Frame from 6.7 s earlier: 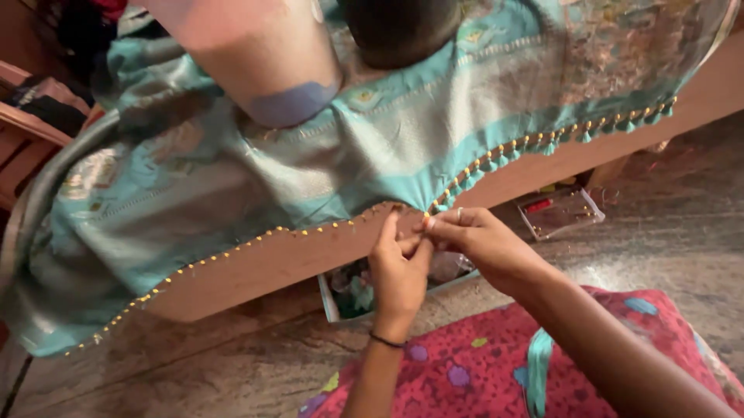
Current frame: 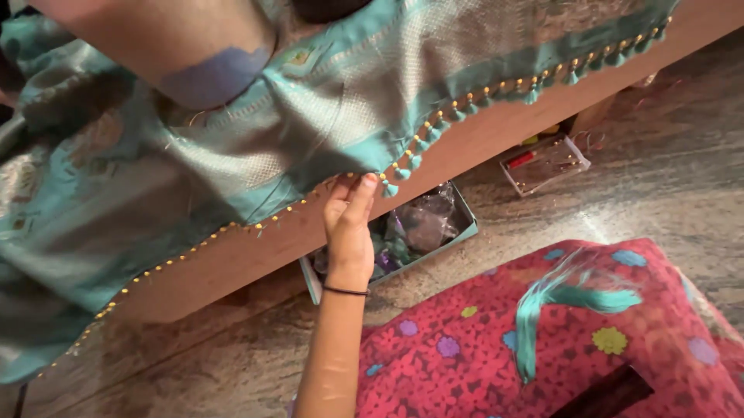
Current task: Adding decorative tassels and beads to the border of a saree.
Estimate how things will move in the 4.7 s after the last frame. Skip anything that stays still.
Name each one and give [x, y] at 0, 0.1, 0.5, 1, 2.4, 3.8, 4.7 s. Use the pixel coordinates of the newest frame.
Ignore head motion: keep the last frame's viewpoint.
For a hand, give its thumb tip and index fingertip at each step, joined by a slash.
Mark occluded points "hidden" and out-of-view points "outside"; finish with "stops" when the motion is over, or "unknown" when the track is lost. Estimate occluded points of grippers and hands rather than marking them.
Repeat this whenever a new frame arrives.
teal saree with beaded border: [331, 104] [324, 102] [296, 114] [296, 106] [290, 120] stops
bundle of teal silk thread: [535, 302] [535, 302] [535, 302] [506, 266] hidden hidden hidden
left hand: [371, 180]/[369, 169] [363, 179]/[365, 173] [353, 178]/[359, 181] [360, 191]/[365, 194] [357, 206]/[364, 206] stops

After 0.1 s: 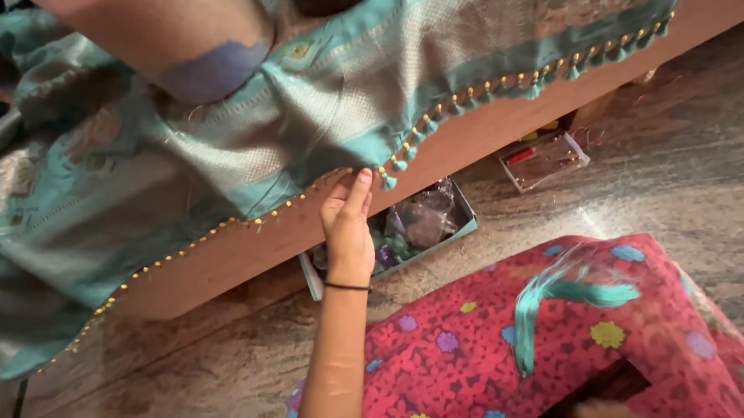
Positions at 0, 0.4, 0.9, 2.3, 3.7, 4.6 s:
teal saree with beaded border: [325, 99] [297, 111] [297, 103] [291, 117] stops
bundle of teal silk thread: [532, 297] [532, 297] [509, 265] hidden hidden hidden
left hand: [365, 177]/[366, 171] [354, 176]/[361, 179] [361, 189]/[366, 192] [359, 204]/[365, 204] stops

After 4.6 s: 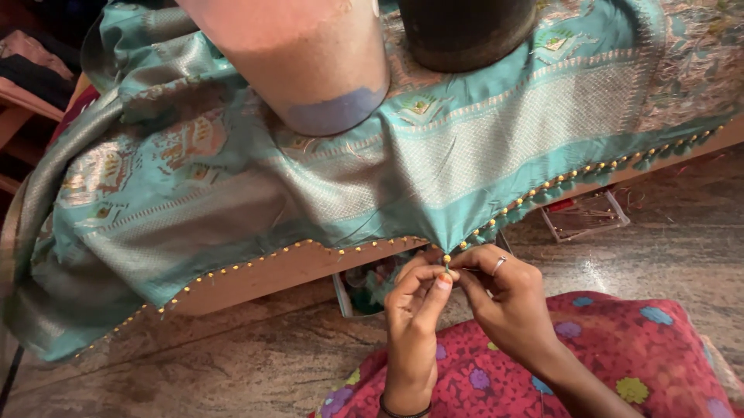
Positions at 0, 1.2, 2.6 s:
left hand: [446, 279]/[456, 279] [455, 283]/[449, 272] [467, 250]/[482, 231]
right hand: [459, 271]/[457, 268] [462, 275]/[455, 267] [477, 238]/[481, 226]

